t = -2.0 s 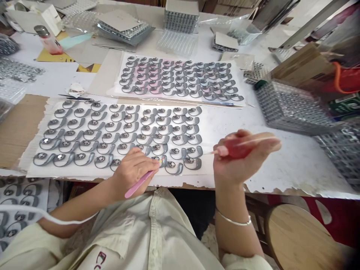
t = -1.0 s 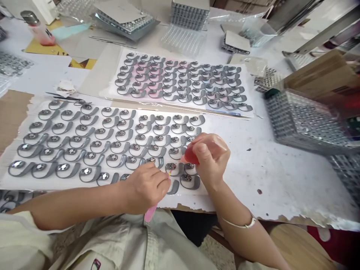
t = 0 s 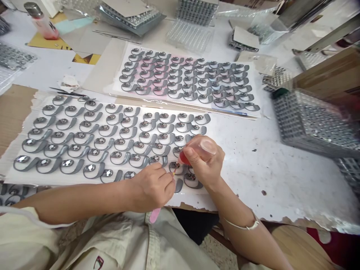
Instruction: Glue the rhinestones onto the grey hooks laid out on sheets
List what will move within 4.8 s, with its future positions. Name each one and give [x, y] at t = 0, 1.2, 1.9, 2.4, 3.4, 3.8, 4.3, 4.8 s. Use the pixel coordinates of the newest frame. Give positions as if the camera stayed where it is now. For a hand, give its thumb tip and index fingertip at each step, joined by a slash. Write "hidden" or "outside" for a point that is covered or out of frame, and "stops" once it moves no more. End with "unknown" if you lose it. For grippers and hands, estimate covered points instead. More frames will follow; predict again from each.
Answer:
red glue squeeze bottle: [198, 151] [202, 153] [200, 154] [202, 155] [202, 158] stops
pink rhinestone picker tool: [160, 201] [159, 200] [159, 200] [159, 200] [155, 188] [154, 182] [154, 176] [154, 172]
left hand: [173, 180]/[166, 188] [173, 181]/[165, 189] [172, 181]/[165, 188] [171, 180]/[167, 187] [169, 176]/[171, 181] [169, 174]/[172, 177] [169, 171]/[171, 176] [168, 170]/[170, 174]

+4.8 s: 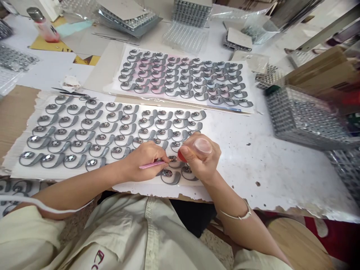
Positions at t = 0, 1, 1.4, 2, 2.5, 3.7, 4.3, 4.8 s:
red glue squeeze bottle: [196, 150] [245, 127] [268, 157] [250, 172] [255, 180] [183, 164] [224, 157] [215, 120]
pink rhinestone picker tool: [153, 164] [155, 168] [155, 174] [157, 171] [152, 172] [137, 179] [130, 171] [148, 165]
left hand: [166, 163]/[168, 166] [164, 163]/[165, 170] [162, 164]/[163, 172] [163, 164]/[162, 173] [162, 165]/[165, 171] [148, 176]/[152, 175] [147, 164]/[152, 164] [159, 156]/[160, 159]
right hand: [181, 145]/[185, 151] [252, 114]/[237, 129] [283, 143]/[264, 153] [268, 161]/[254, 169] [272, 171]/[253, 180] [185, 148]/[182, 159] [241, 137]/[218, 154] [216, 105]/[209, 113]

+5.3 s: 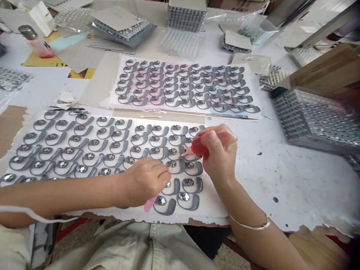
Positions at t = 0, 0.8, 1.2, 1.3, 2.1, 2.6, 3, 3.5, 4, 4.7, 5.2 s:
red glue squeeze bottle: [209, 143] [232, 140] [196, 163] [192, 164] [206, 148] [193, 152] [192, 152] [193, 152] stops
pink rhinestone picker tool: [155, 195] [148, 199] [151, 206] [146, 212] [153, 203] [152, 206] stops
left hand: [165, 179]/[165, 181] [154, 183]/[158, 188] [159, 185]/[160, 189] [159, 190]/[161, 194] [164, 179]/[162, 184] [164, 183]/[160, 189] [163, 183]/[158, 191] stops
right hand: [208, 129]/[204, 140] [239, 123]/[231, 148] [196, 146]/[194, 162] [186, 152]/[190, 165] [205, 137]/[201, 152] [181, 147]/[184, 155] [177, 148]/[182, 159] [179, 149]/[181, 158] stops

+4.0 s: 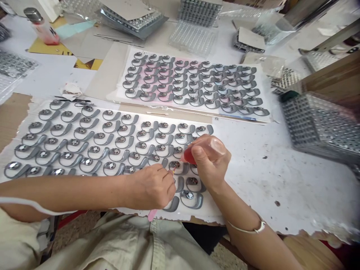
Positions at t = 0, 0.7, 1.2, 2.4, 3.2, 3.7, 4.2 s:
red glue squeeze bottle: [204, 151] [204, 151] [205, 152] [208, 159] [208, 164] stops
pink rhinestone picker tool: [157, 202] [158, 203] [158, 203] [158, 200] [158, 201] [154, 195] [152, 186]
left hand: [169, 181]/[164, 190] [169, 180]/[164, 190] [171, 181]/[164, 191] [171, 179]/[164, 187] [171, 179]/[165, 187] [170, 177]/[164, 182] [164, 175]/[168, 178]
right hand: [192, 145]/[193, 154] [190, 147]/[190, 154] [191, 148]/[191, 155] [189, 154]/[194, 158] [188, 159]/[194, 162] stops

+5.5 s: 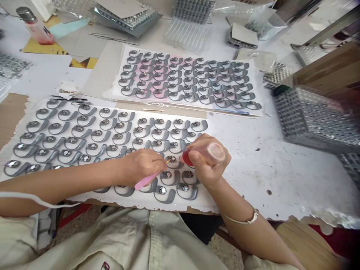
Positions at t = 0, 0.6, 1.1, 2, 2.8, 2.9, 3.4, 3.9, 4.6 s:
red glue squeeze bottle: [205, 154] [202, 152] [234, 134] [208, 124] [195, 130] [195, 130] stops
pink rhinestone picker tool: [148, 178] [149, 179] [153, 178] [159, 175] stops
right hand: [188, 150]/[191, 156] [185, 149]/[189, 154] [252, 121]/[229, 137] [200, 116]/[199, 128] [179, 125]/[184, 135] [179, 126]/[185, 135] [181, 125]/[185, 135] [182, 125]/[186, 134] [182, 127]/[188, 133]

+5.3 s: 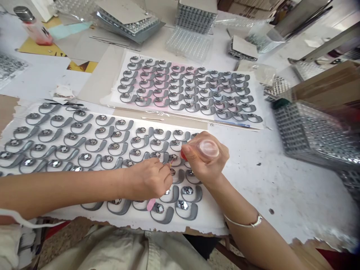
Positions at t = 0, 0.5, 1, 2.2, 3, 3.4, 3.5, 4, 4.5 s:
red glue squeeze bottle: [201, 150] [201, 152] [201, 152] [203, 154] [200, 154] [213, 153] [219, 143] [238, 106] [210, 124]
pink rhinestone picker tool: [156, 194] [154, 186] [152, 181] [151, 167] [152, 162] [153, 158] [152, 155] [157, 156] [159, 167]
left hand: [166, 172]/[163, 178] [162, 170]/[161, 175] [161, 168]/[165, 172] [165, 164]/[166, 170] [163, 163]/[165, 165] [164, 162]/[167, 164] [165, 160]/[167, 162] [168, 149]/[173, 152] [169, 154]/[169, 157]
right hand: [183, 143]/[189, 151] [182, 145]/[190, 153] [182, 147]/[190, 154] [188, 148]/[190, 155] [184, 148]/[185, 154] [208, 144]/[201, 151] unknown

